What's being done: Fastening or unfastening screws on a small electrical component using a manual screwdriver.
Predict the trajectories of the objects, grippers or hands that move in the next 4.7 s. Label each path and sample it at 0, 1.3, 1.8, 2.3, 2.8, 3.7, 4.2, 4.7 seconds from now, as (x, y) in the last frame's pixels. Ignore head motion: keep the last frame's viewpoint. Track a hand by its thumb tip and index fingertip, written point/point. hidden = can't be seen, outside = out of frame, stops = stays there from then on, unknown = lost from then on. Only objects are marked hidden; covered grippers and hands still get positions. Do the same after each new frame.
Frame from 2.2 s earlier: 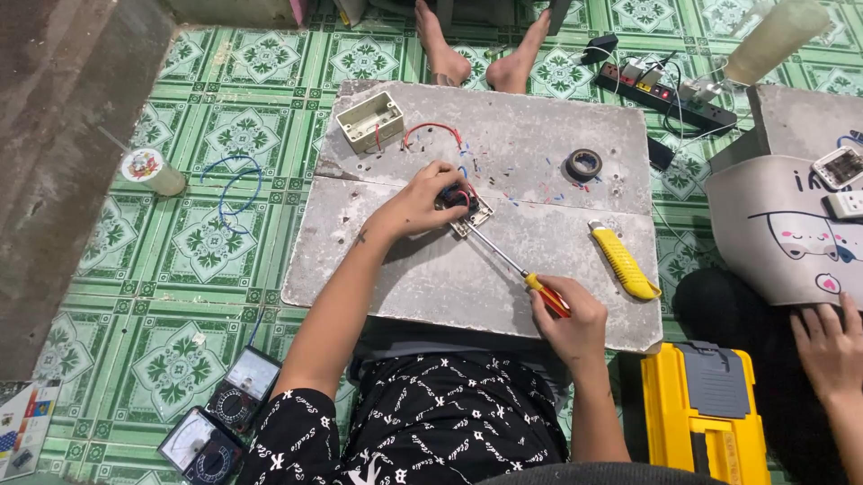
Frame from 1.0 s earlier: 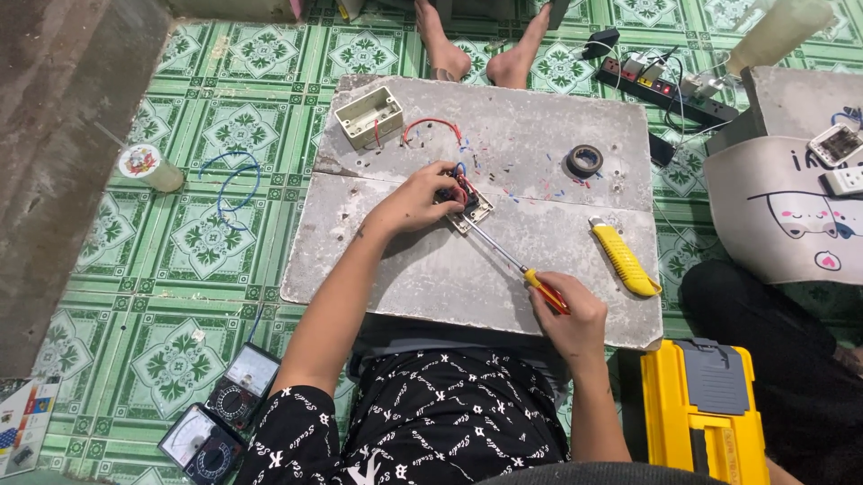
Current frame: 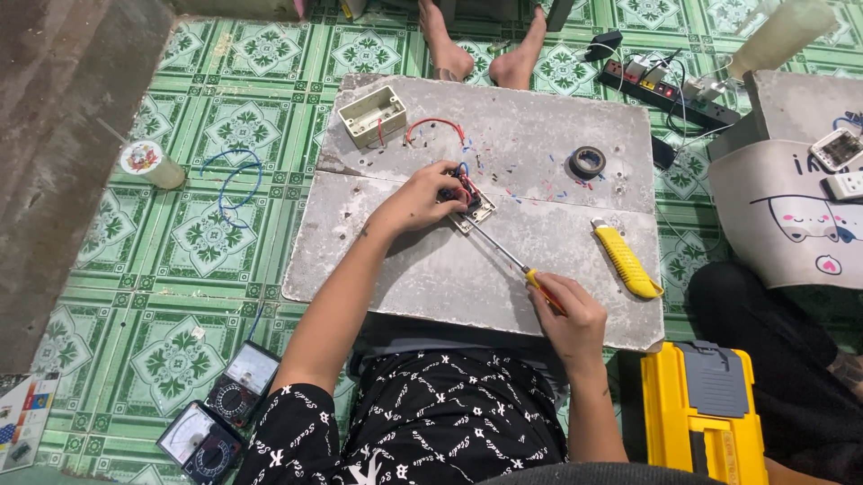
red and yellow screwdriver: (530, 273) (528, 274) (529, 274) (527, 275) (525, 276) (543, 244) (527, 236) (521, 244)
right hand: (528, 288)/(535, 276) (531, 285)/(533, 272) (531, 287)/(528, 282) (527, 282)/(533, 268) (523, 286)/(528, 276) (549, 251)/(579, 232) (541, 252)/(569, 239) (529, 266)/(561, 253)

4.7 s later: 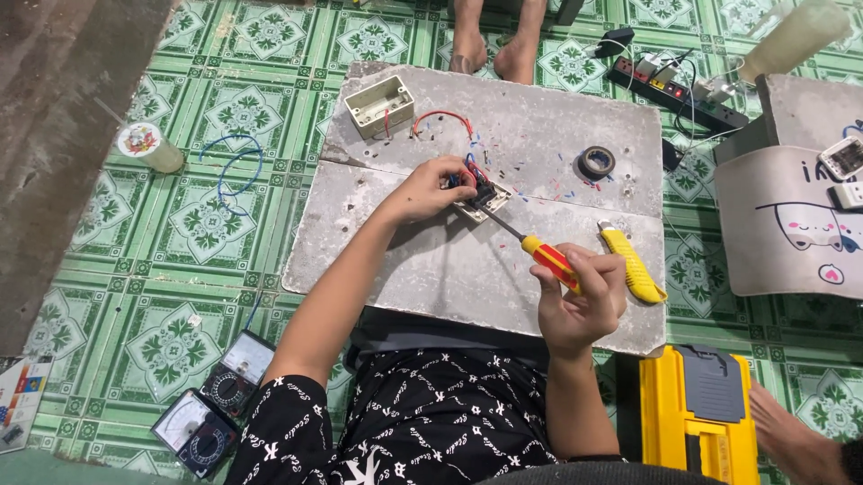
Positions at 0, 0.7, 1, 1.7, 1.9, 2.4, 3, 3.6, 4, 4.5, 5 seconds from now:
red and yellow screwdriver: (530, 244) (537, 269) (533, 276) (537, 281) (537, 284) (539, 282) (547, 281) stops
left hand: (474, 193)/(473, 188) (478, 204)/(475, 199) (477, 209)/(472, 202) (478, 210)/(472, 205) (478, 211)/(472, 205) (476, 201)/(473, 197) (477, 194)/(472, 192) (477, 199)/(473, 195) (477, 200)/(475, 194) (479, 191)/(478, 191) (482, 209)/(479, 190)
right hand: (537, 266)/(572, 254) (547, 292)/(580, 288) (543, 305)/(574, 305) (547, 306)/(571, 305) (541, 304)/(550, 302) (540, 302)/(544, 283) (549, 302)/(552, 283) (550, 301)/(555, 283) (553, 298)/(558, 282) stops

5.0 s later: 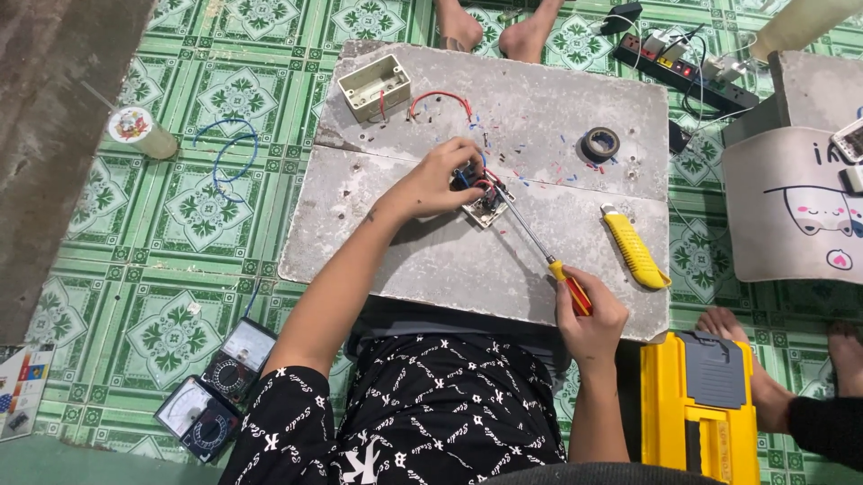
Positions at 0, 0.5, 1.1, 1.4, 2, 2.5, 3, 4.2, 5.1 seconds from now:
red and yellow screwdriver: (556, 268) (558, 267) (597, 264) (591, 257) (589, 253) (588, 259) (581, 260) (580, 253) (597, 253)
wired electrical socket assembly: (481, 197) (484, 198) (474, 212) stops
left hand: (482, 195)/(479, 175) (481, 218)/(489, 178) (472, 226)/(461, 201) (472, 226)/(483, 189) (471, 219)/(490, 187) (471, 215)/(496, 186) stops
right hand: (559, 283)/(564, 270) (559, 283)/(571, 267) (603, 279)/(625, 273) (615, 266)/(627, 260) (609, 266)/(641, 266) (602, 278)/(638, 276) (588, 281)/(625, 278) (595, 276)/(616, 271) (614, 277)/(634, 270)

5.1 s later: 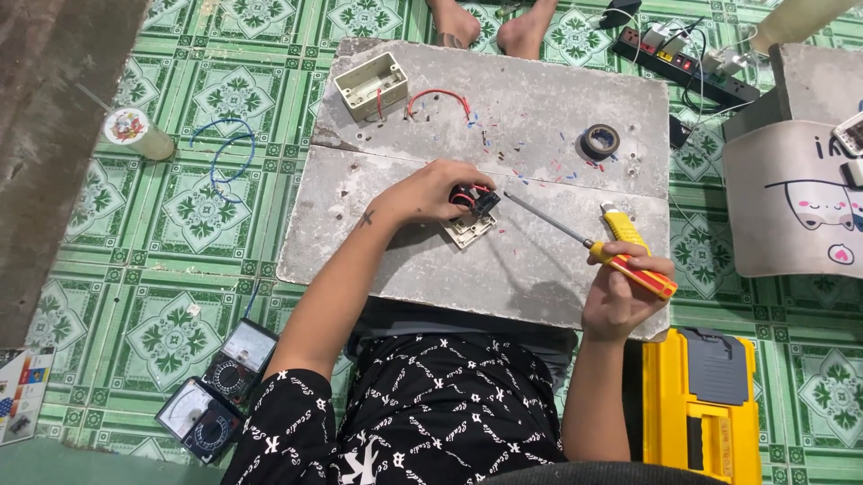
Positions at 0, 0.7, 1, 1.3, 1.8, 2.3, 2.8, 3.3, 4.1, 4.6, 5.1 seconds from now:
red and yellow screwdriver: (597, 251) (584, 250) (583, 248) (575, 246) (568, 246) (568, 249) (568, 246) (568, 242) (575, 239) (573, 241) (605, 265)
right hand: (615, 274)/(635, 267) (600, 272)/(621, 261) (593, 269)/(651, 267) (597, 271)/(636, 268) (581, 274)/(635, 260) (583, 281)/(624, 264) (583, 276)/(643, 270) (586, 276)/(640, 268) (599, 263)/(664, 247) (590, 263)/(644, 250) (632, 286)/(696, 278)

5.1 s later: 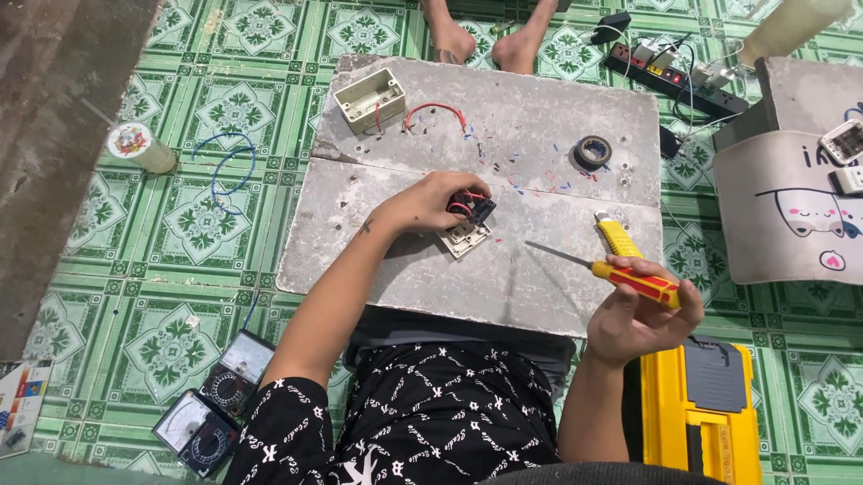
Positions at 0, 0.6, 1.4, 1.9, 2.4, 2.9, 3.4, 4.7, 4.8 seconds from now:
red and yellow screwdriver: (600, 269) (617, 249) (547, 220) (546, 219) (544, 219) (540, 223) (538, 222) (566, 174) (562, 158)
wired electrical socket assembly: (467, 220) (464, 222) (459, 220) (460, 221) (461, 219) (459, 223) (466, 202) (480, 187) (480, 185)
left hand: (466, 224)/(487, 197) (467, 231)/(486, 198) (468, 231)/(487, 193) (466, 230)/(489, 196) (464, 227)/(488, 196) (445, 244)/(477, 179) (460, 208)/(479, 165) (483, 204)/(488, 184) (480, 204)/(486, 183)
right hand: (626, 290)/(688, 281) (591, 234)/(609, 217) (503, 220)/(494, 197) (503, 222)/(493, 202) (496, 218)/(489, 199) (502, 228)/(489, 214) (495, 228)/(488, 211) (556, 171)/(540, 157) (541, 152)/(533, 150)

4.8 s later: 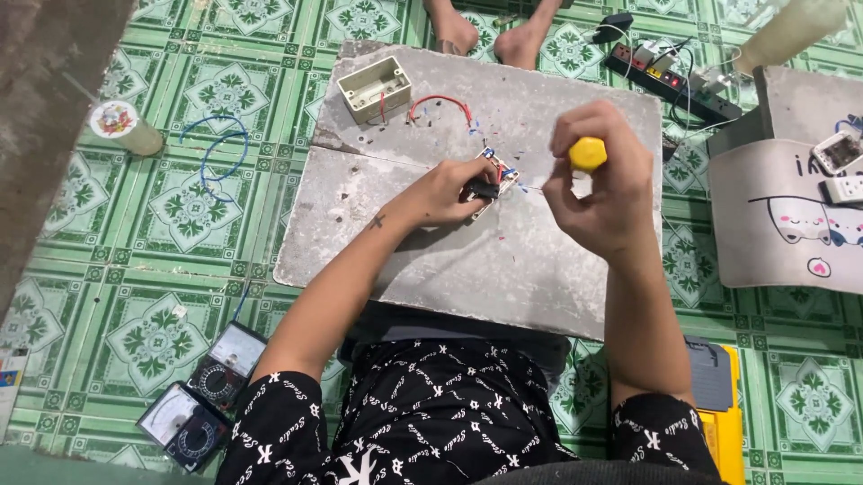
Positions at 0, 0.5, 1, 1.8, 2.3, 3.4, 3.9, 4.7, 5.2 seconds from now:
red and yellow screwdriver: (585, 163) (550, 172) (507, 171) (498, 158) (506, 153) (510, 150) (519, 149) (531, 149) (531, 143)
wired electrical socket assembly: (487, 183) (476, 201) hidden hidden hidden (487, 198) (484, 192) stops
right hand: (563, 155)/(557, 153) (514, 176)/(513, 182) (483, 181)/(479, 177) (478, 168)/(470, 161) (480, 160)/(480, 152) (473, 168)/(479, 135) (500, 158)/(490, 115) (508, 154)/(504, 118) (514, 142)/(510, 107)

